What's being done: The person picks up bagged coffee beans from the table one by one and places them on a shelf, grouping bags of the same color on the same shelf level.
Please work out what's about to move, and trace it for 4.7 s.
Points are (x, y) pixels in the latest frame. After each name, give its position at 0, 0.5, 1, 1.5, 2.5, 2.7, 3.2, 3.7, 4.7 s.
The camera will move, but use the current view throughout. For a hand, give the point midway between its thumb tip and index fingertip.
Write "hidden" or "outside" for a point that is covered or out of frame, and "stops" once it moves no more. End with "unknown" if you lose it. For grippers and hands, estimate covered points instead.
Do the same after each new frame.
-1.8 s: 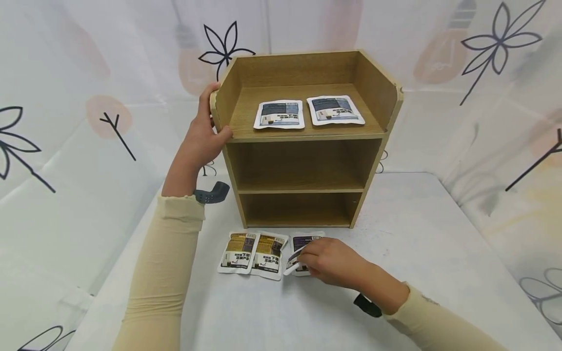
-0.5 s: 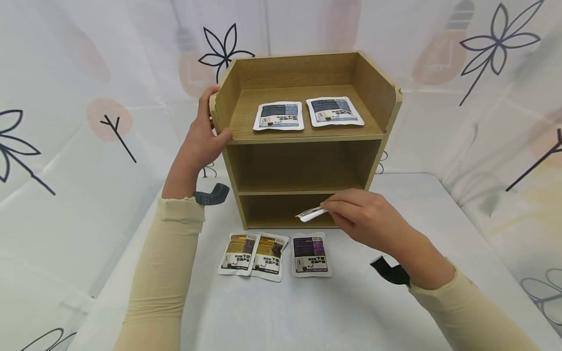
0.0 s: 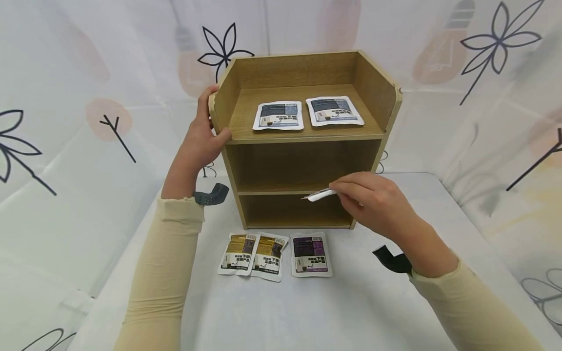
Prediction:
purple and white coffee bag: (321, 194) (330, 177) (331, 180) (331, 175) (328, 169) stops
right hand: (344, 192) (353, 175) (350, 182) (344, 188) (340, 184) (342, 185) (338, 200) (328, 218) (315, 254)

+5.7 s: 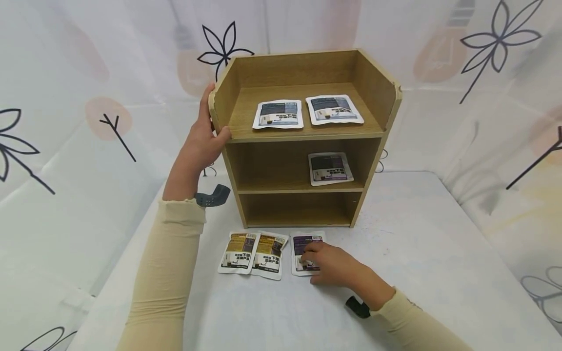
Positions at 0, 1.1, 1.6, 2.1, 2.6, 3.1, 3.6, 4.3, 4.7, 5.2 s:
purple and white coffee bag: (309, 253) (306, 248) (307, 247) (303, 236) (300, 228) (294, 218) (289, 207) (288, 185) stops
right hand: (314, 273) (318, 260) (322, 246) (319, 237) (317, 229) (316, 214) (313, 201) (313, 180) (309, 179) (298, 191)

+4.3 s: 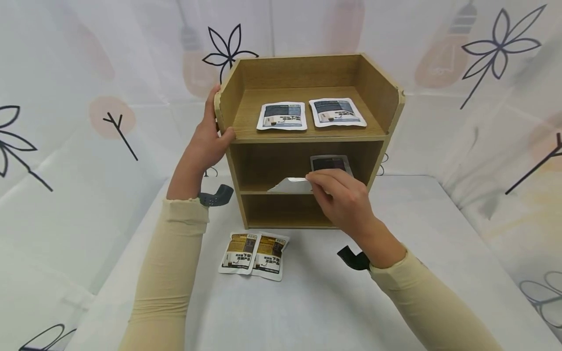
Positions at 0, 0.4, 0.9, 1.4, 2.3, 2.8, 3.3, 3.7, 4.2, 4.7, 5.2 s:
purple and white coffee bag: (292, 185) (289, 184) (288, 184) (287, 179) (281, 172) stops
right hand: (316, 181) (312, 180) (301, 192) (294, 193) (288, 186) (287, 186) (287, 194) (282, 210) (276, 232) (272, 248) (267, 263)

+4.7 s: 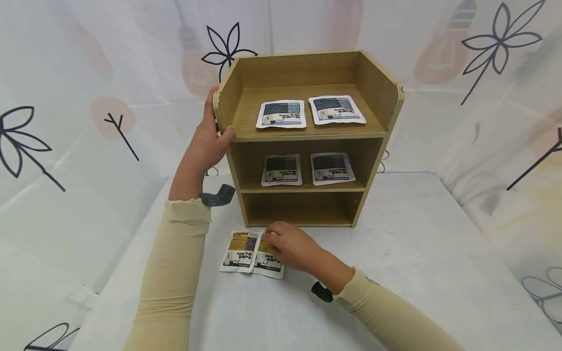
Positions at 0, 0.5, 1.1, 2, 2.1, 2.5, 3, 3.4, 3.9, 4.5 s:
yellow and white coffee bag: (270, 254) (270, 254) (270, 254) (270, 250) (271, 250) (271, 251) (273, 246) (277, 240) (285, 233) (295, 227)
right hand: (273, 246) (268, 261) (271, 270) (274, 267) (275, 268) (278, 262) (286, 251) (291, 246) (300, 239) (311, 232)

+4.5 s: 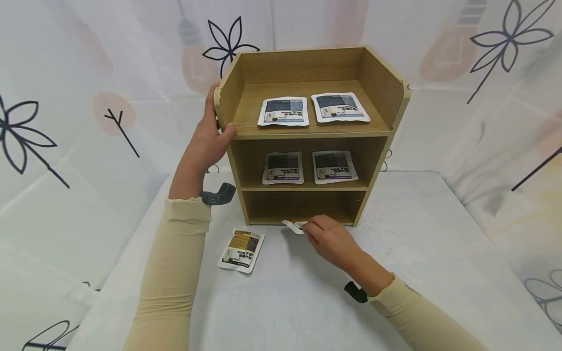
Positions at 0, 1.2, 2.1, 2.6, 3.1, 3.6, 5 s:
yellow and white coffee bag: (297, 226) (315, 222) (320, 217) (322, 212) (323, 208) stops
right hand: (313, 231) (328, 228) (327, 228) (327, 223) (330, 219) (329, 218) (308, 230)

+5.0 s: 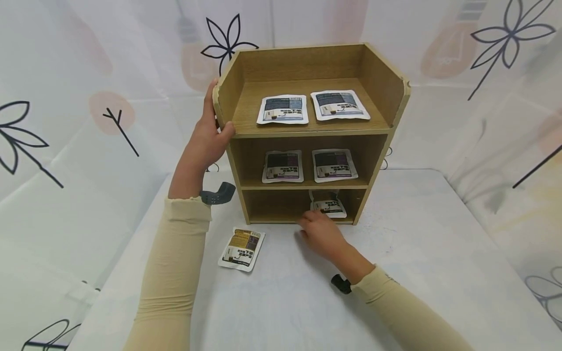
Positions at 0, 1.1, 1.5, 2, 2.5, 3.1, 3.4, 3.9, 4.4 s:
yellow and white coffee bag: (241, 250) (241, 250) (241, 250) (240, 249) (241, 248) (245, 246) (242, 248) (244, 247) (253, 240)
right hand: (309, 229) (275, 243) (261, 250) (248, 259) (241, 263) (248, 261) (248, 264) (259, 257) (269, 247)

